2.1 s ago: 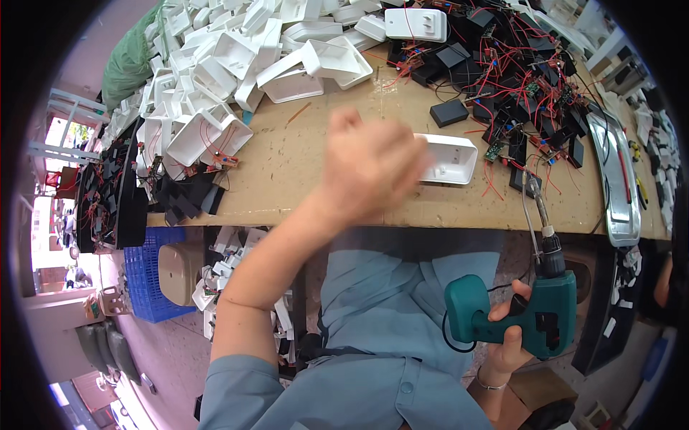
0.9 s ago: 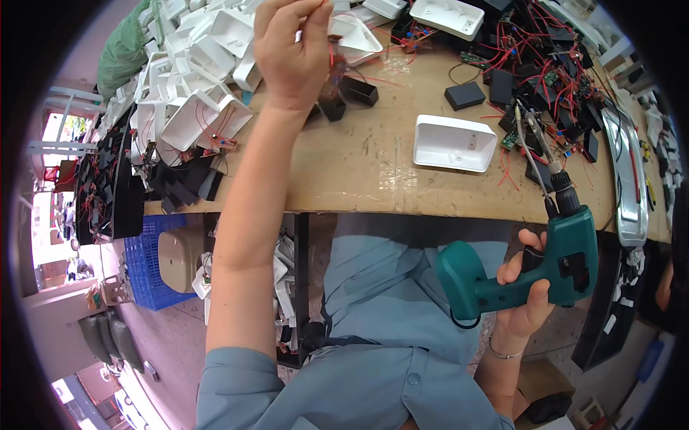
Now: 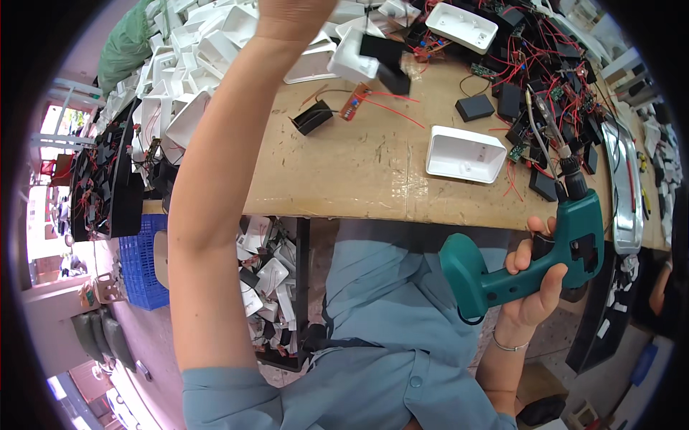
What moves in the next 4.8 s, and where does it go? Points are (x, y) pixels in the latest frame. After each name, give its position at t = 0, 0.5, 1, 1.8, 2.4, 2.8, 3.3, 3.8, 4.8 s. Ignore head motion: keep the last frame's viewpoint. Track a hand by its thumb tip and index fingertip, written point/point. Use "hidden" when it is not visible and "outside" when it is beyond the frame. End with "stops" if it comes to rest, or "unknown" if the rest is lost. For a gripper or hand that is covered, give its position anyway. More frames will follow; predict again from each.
green soldering gun: (562, 249) (566, 247) (542, 212) (554, 313) (523, 302) (523, 294) (523, 283) stops
black box with wired circuit board: (382, 49) (379, 46) (314, 166) (346, 167) (349, 165) (358, 162) stops
black box with wired circuit board: (394, 77) (439, 94) stops
left hand: outside outside (404, 140)/(417, 131) (451, 182)/(451, 182) (457, 165)/(458, 162) (454, 154)/(456, 153) (466, 149)/(474, 144) (463, 149)/(474, 144) (469, 147)/(481, 139)
right hand: (565, 271)/(552, 215) (570, 272)/(556, 216) (556, 225)/(529, 177) (532, 335)/(551, 282) (483, 330)/(505, 287) unknown

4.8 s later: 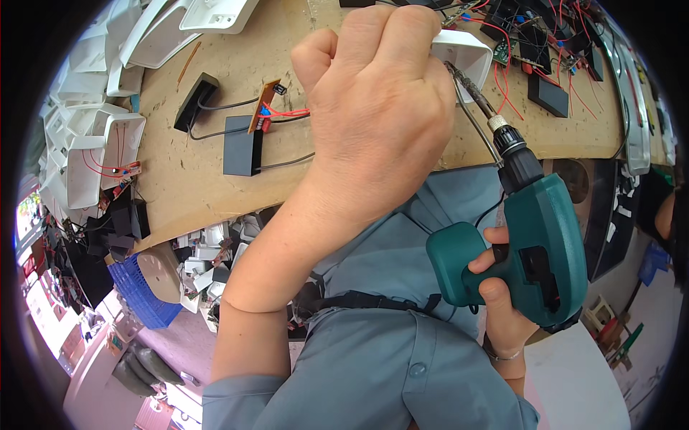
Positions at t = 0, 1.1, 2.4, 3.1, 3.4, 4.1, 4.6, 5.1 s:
green soldering gun: (538, 245) (536, 250) (558, 292) (572, 260) (568, 270) (551, 268) (550, 241) (553, 232)
white plastic case: (446, 59) (447, 61) (420, 63) (420, 63) (420, 63) (439, 59) stops
black box with wired circuit board: (242, 145) (241, 146) (239, 145) (258, 146) (265, 148) stops
left hand: (428, 54)/(448, 37) (434, 47)/(462, 28) (376, 182)/(391, 167) (422, 105)/(432, 97) (427, 111)/(434, 96) (409, 71)/(409, 68) (409, 59)/(408, 65) (419, 61)/(414, 66)
right hand: (485, 284)/(511, 221) (483, 294)/(518, 218) (515, 330)/(539, 247) (548, 304)/(557, 213) (538, 315)/(554, 228) (511, 311)/(524, 233) (507, 277)/(523, 212) (508, 264)/(522, 209)

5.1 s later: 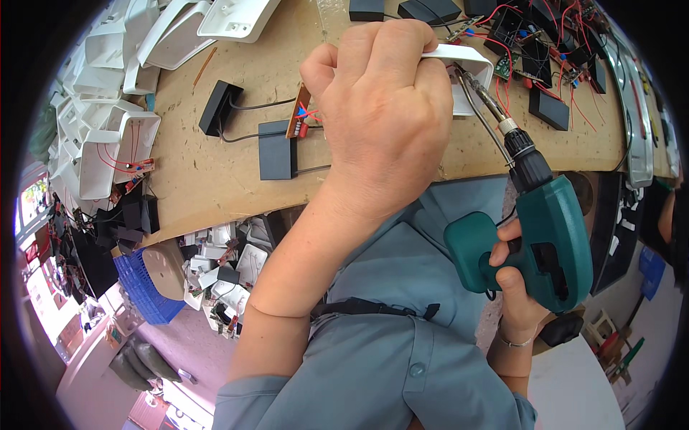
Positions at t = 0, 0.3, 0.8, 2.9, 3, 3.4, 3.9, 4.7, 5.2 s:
green soldering gun: (549, 242) (553, 240) (546, 242) (569, 293) (571, 292) (570, 277) (572, 274) stops
white plastic case: (446, 73) (449, 73) (448, 73) (256, 14) (138, 53) hidden (38, 174) hidden hidden
black box with wired circuit board: (278, 149) (281, 148) (280, 148) (331, 1) (260, 118) (80, 174) hidden hidden hidden
white plastic case: hidden hidden hidden hidden hidden outside outside outside (281, 47)
left hand: (423, 76)/(418, 81) (413, 75)/(412, 81) (423, 76)/(422, 82) outside unknown
right hand: (503, 272)/(520, 220) (499, 275)/(521, 230) (487, 274)/(512, 244) (535, 311)/(574, 246) (536, 311)/(575, 244) (540, 297)/(574, 234) unknown

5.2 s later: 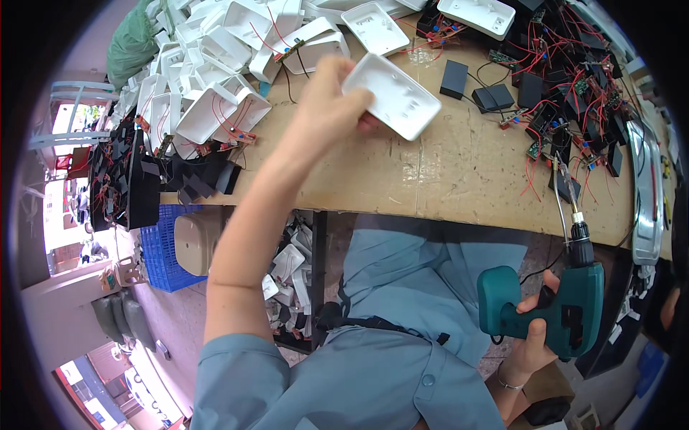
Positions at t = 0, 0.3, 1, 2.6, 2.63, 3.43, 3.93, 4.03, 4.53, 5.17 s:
green soldering gun: (564, 310) (564, 313) (560, 311) (575, 314) (574, 316) (548, 323) (547, 318) (544, 315) (542, 303) (542, 295)
black box with wired circuit board: (317, 104) (317, 104) (322, 103) (370, 168) (371, 169) (368, 167) (365, 169) (365, 170) (369, 168) (371, 168)
white plastic case: (392, 96) (440, 160) (466, 166) (466, 166) (466, 166) (466, 166) (475, 165) (477, 164) (482, 163) (482, 163)
left hand: (373, 92)/(362, 73) (423, 159)/(398, 109) (280, 37)/(251, 37) (455, 208)/(466, 196) (455, 208)/(466, 196) (460, 200)/(469, 183) (465, 185)/(470, 178) (465, 181)/(471, 174) (463, 172)/(462, 172) (466, 170)/(470, 166)
right hand: (540, 321)/(567, 278) (540, 323)/(573, 281) (534, 322)/(568, 280) (559, 340)/(574, 269) (556, 345)/(572, 274) (517, 349)/(533, 296) (514, 346)/(531, 295) (509, 345)/(528, 294) (505, 328)/(526, 283) (505, 318)/(527, 280)

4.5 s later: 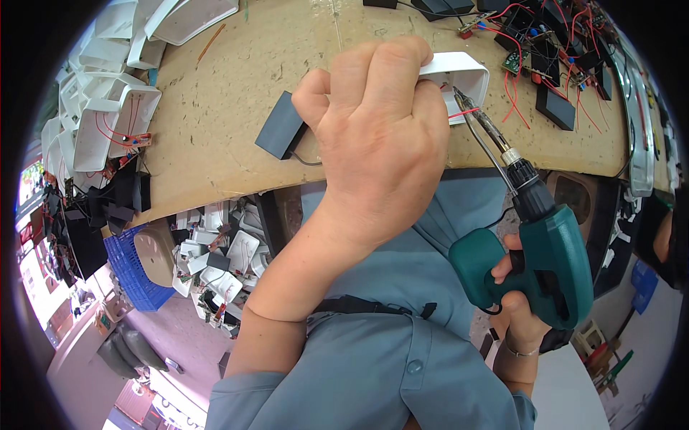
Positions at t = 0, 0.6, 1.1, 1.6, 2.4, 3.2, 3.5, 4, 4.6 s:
green soldering gun: (549, 263) (548, 252) (550, 253) (547, 259) (548, 261) (567, 303) (569, 300) (563, 298) (555, 260)
white plastic case: (441, 84) (442, 83) (443, 82) (441, 83) (439, 83) (421, 86) (421, 86) (426, 84) (438, 84)
left hand: (416, 100)/(413, 100) (420, 96)/(423, 90) (419, 91)/(430, 79) (419, 86)/(432, 68) (398, 89)/(418, 70) (428, 165)/(445, 141) (434, 184)/(451, 153) (429, 110)/(427, 101) (417, 91)/(417, 86)
right hand: (507, 306)/(523, 234) (505, 291)/(523, 229) (507, 290)/(526, 240) (490, 300)/(530, 229) (495, 299)/(532, 230) (525, 337)/(544, 266) (530, 337)/(548, 262) (524, 337)/(544, 257) (511, 298)/(531, 229)

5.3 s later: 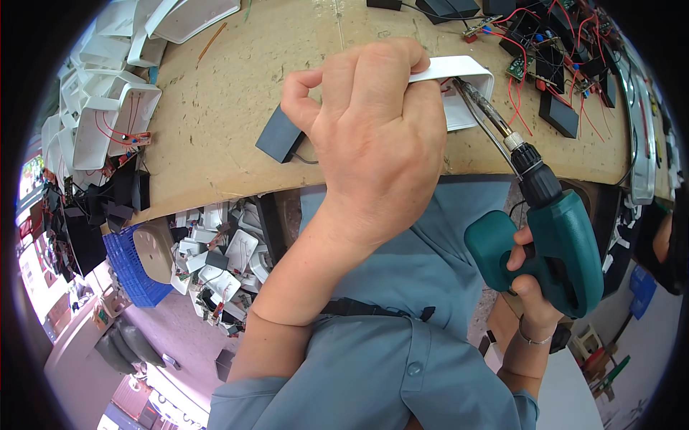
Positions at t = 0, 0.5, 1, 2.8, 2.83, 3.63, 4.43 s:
green soldering gun: (560, 249) (564, 251) (561, 257) (582, 293) (583, 292) (586, 260) (579, 287)
black box with wired circuit board: (281, 132) (282, 129) (283, 129) (283, 125) (285, 124) (141, 271) hidden
white plastic case: (445, 88) (444, 89) (445, 89) (442, 90) (444, 94) (89, 256) hidden
left hand: (420, 95)/(422, 86) (422, 96)/(423, 88) (421, 95)/(422, 86) (434, 164)/(458, 75) (432, 161)/(450, 72) (96, 272)/(83, 258) (177, 242)/(164, 221)
right hand: (514, 289)/(533, 226) (517, 286)/(538, 230) (505, 289)/(530, 251) (548, 317)/(574, 251) (548, 316)/(576, 250) (570, 288)/(581, 212) (556, 321)/(586, 221)

